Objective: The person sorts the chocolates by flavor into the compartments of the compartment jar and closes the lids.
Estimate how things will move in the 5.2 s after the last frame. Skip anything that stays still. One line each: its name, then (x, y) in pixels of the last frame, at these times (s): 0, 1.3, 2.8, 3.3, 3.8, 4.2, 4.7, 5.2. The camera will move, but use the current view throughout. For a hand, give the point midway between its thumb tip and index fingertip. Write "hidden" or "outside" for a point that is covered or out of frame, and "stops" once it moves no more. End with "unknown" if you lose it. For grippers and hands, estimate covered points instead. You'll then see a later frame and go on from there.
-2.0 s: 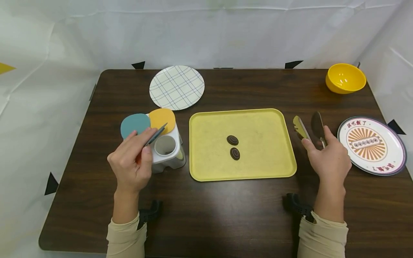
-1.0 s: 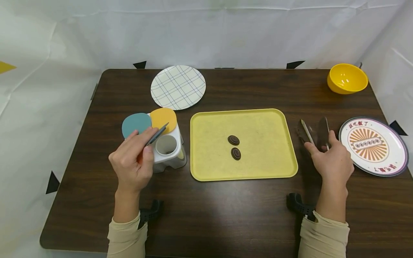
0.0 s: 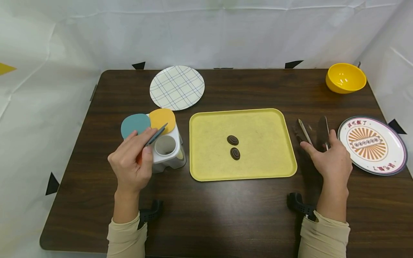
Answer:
left hand: (155, 137) (164, 144) stops
right hand: (316, 135) (224, 139) (174, 152) stops

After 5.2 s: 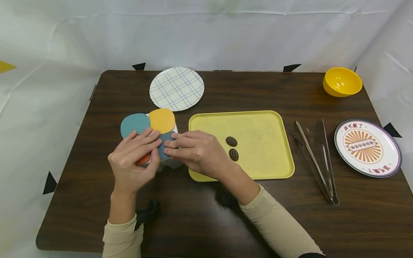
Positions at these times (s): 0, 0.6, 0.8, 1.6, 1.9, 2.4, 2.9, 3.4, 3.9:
left hand: (162, 143) (162, 144) (163, 145) (176, 150) (159, 152) (160, 141) (167, 150) stops
right hand: (172, 152) (174, 148) (179, 132) (174, 130) (177, 131) (174, 146) (169, 153) stops

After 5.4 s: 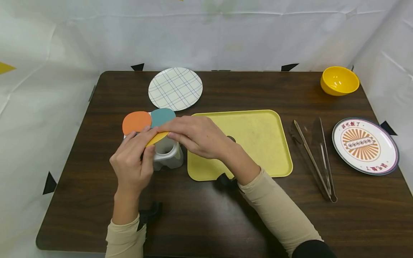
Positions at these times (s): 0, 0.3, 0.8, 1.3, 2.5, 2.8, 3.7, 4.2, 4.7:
metal tongs: (318, 158) (318, 158) (318, 158) (318, 158) (318, 158) (317, 155) (317, 145) (285, 145) (263, 151)
right hand: (166, 134) (167, 131) (169, 131) (196, 134) (309, 137) (310, 137) (309, 131) (269, 132) (245, 141)

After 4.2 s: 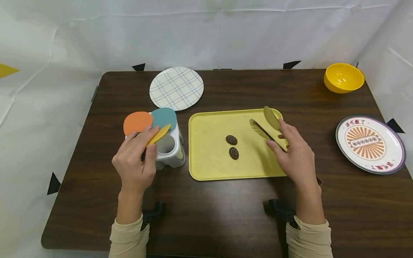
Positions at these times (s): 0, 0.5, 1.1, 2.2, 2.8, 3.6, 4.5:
metal tongs: (286, 145) (264, 152) (261, 152) (263, 149) (254, 144) (210, 142) (204, 142)
oval dark chocolate: (231, 140) (231, 140) (231, 140) (231, 136) (218, 132) (170, 141) (165, 143)
right hand: (271, 131) (246, 141) (242, 142) (242, 139) (233, 138) (190, 142) (185, 144)

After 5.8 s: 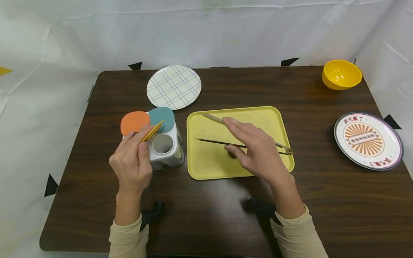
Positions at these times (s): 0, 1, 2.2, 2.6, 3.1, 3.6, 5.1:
metal tongs: (244, 140) (266, 158) (268, 150) (267, 150) (254, 145) (225, 140) (205, 142)
oval dark chocolate: (232, 153) (232, 153) (231, 141) (229, 141) (211, 138) (180, 142) hidden
right hand: (226, 136) (243, 150) (246, 145) (245, 145) (233, 143) (203, 143) (189, 145)

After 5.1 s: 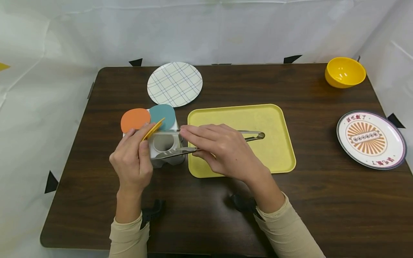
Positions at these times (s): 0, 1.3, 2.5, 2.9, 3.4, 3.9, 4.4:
metal tongs: (207, 141) (301, 141) (320, 149) stops
left hand: (153, 132) (155, 133) (155, 133) (155, 133) (160, 136) (165, 140) (162, 137)
right hand: (190, 144) (292, 124) (313, 130) (314, 129) (299, 114) (227, 130) (178, 151)

